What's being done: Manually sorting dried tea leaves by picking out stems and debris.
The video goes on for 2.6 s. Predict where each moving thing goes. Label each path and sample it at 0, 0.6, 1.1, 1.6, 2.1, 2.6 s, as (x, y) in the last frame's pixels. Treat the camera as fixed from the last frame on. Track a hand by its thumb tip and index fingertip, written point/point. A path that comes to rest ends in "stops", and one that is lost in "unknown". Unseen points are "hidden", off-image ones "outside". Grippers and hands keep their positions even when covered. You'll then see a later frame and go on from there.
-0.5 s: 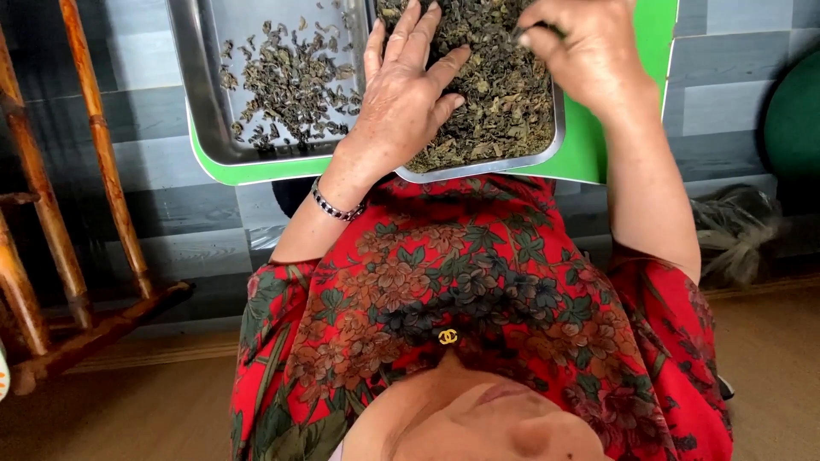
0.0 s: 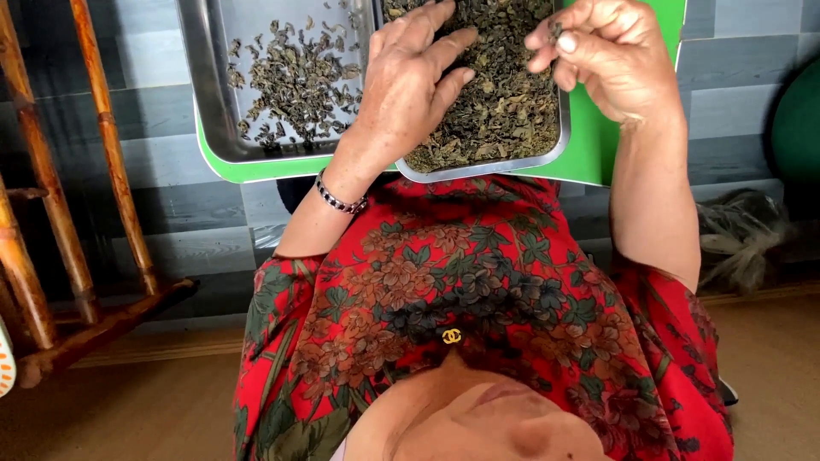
small dried tea leaf piece: (555, 31) (494, 72) hidden hidden hidden hidden
left hand: (468, 71)/(469, 28) (490, 74)/(492, 61) (418, 40)/(421, 22) (422, 46)/(428, 19) (429, 51)/(436, 24) (433, 57)/(440, 34)
right hand: (557, 41)/(557, 35) (495, 68)/(506, 64) (568, 21)/(550, 7) (537, 54)/(542, 26) (549, 40)/(541, 34) (527, 54)/(521, 45)

